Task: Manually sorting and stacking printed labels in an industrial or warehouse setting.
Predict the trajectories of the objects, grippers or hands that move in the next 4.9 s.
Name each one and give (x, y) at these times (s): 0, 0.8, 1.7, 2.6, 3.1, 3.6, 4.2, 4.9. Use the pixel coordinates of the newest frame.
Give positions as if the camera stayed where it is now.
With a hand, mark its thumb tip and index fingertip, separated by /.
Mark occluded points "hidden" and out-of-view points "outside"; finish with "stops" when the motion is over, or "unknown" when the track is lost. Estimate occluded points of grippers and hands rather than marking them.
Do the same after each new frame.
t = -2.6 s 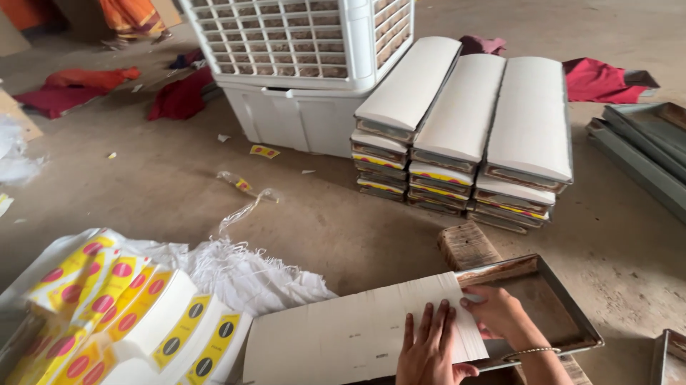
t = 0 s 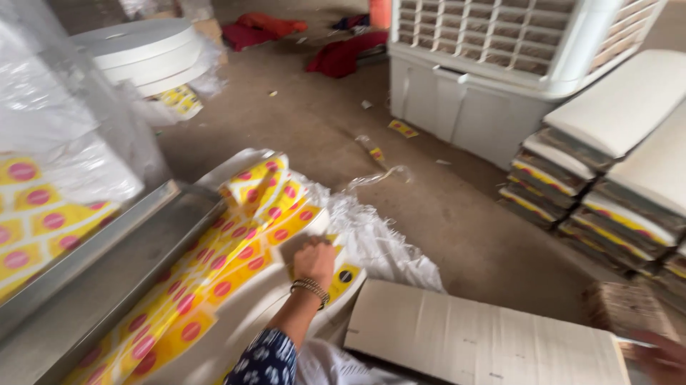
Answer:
bundle of yellow and pink labels: hidden hidden hidden (310, 212) (298, 218) (285, 215) (270, 208) (288, 215)
large folded yellow and pink label sheet: (209, 262) (209, 262) (209, 262) (226, 228) (216, 214) (189, 180) (190, 217) (256, 216)
left hand: (324, 251)/(321, 253) (319, 244)/(317, 249) (310, 225)/(323, 205) (314, 224)/(311, 202) (293, 216)/(291, 209) (227, 194)/(224, 187) (251, 226)/(234, 211) (252, 225)/(249, 216)

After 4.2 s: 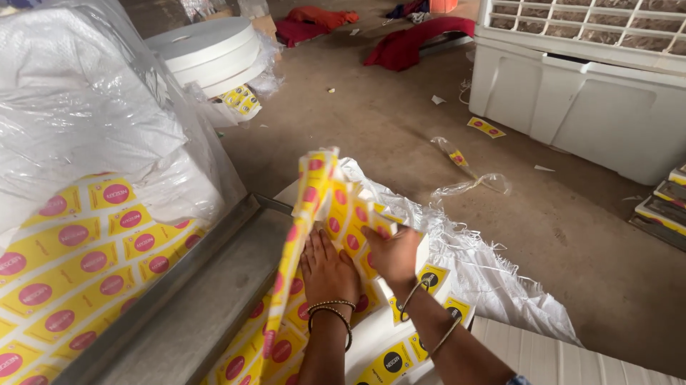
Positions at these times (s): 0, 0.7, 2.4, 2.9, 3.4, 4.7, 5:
bundle of yellow and pink labels: (362, 230) (379, 236) hidden hidden outside outside outside
large folded yellow and pink label sheet: (292, 257) (427, 317) stops
left hand: (342, 252)/(321, 232) (344, 251)/(338, 238) unknown
right hand: (366, 230)/(376, 229) (381, 225)/(393, 229) unknown

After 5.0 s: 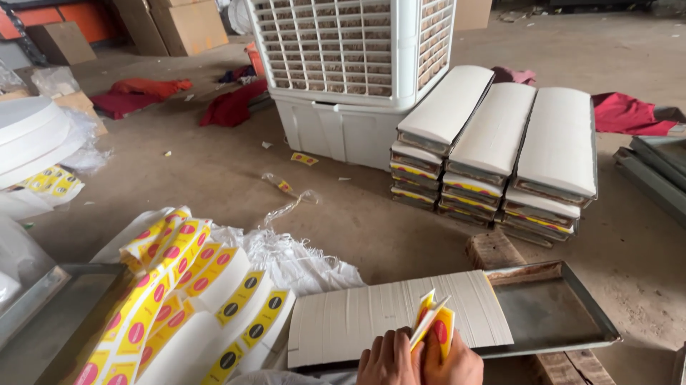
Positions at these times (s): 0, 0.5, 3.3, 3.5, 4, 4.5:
bundle of yellow and pink labels: (431, 332) (404, 341) outside outside outside outside
left hand: (416, 343)/(400, 333) (386, 341)/(387, 335) unknown
right hand: (426, 331)/(436, 327) (416, 334)/(417, 338) outside outside outside outside

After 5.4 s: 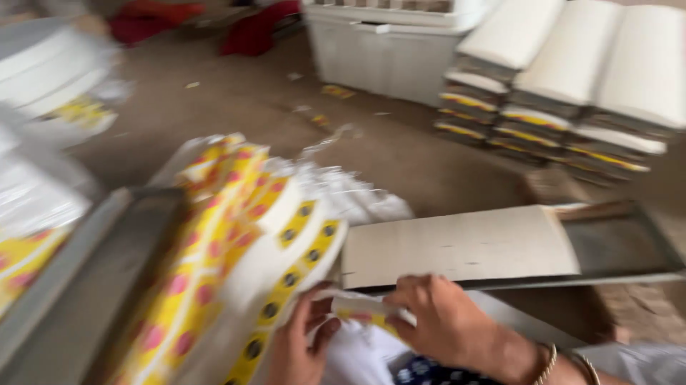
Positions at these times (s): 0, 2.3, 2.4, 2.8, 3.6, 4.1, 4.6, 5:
bundle of yellow and pink labels: hidden (285, 177) (282, 179) (259, 190) (248, 182) (258, 182) (281, 141) (440, 206)
large folded yellow and pink label sheet: (193, 251) (193, 251) (193, 251) (197, 226) (227, 195) stops
left hand: (336, 322)/(332, 290) (296, 188)/(276, 181) (293, 186)/(275, 182) (256, 188)/(249, 191) (222, 202)/(200, 191) (222, 209)/(212, 206) (207, 244)/(207, 239) (268, 220)/(268, 216)

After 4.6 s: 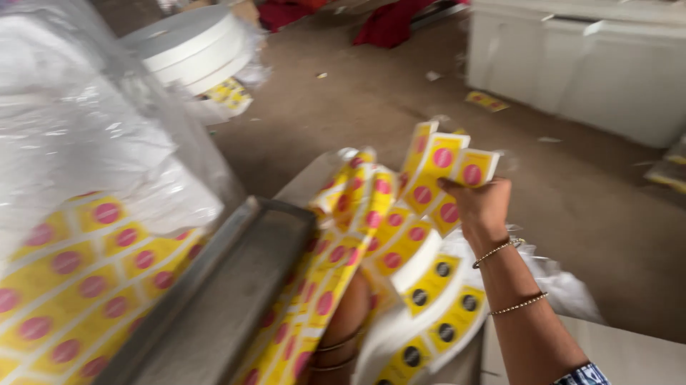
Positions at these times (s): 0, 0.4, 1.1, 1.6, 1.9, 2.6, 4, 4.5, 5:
bundle of yellow and pink labels: (445, 182) outside outside outside outside outside outside outside outside
left hand: (330, 291)/(329, 282) (403, 279)/(403, 271) outside outside outside outside outside outside outside
right hand: (446, 191)/(455, 179) outside outside outside outside outside outside outside outside

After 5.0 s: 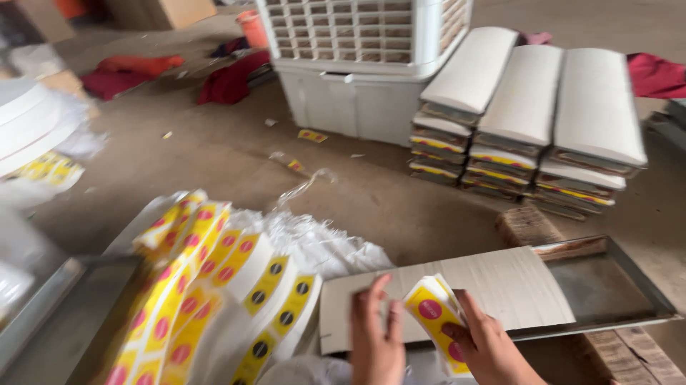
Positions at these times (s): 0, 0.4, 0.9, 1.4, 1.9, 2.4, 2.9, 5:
bundle of yellow and pink labels: (442, 323) outside outside outside outside outside outside hidden
left hand: (394, 305)/(388, 280) outside outside outside outside outside outside (289, 238)/(264, 217)
right hand: (454, 334)/(455, 290) outside outside outside outside outside outside unknown

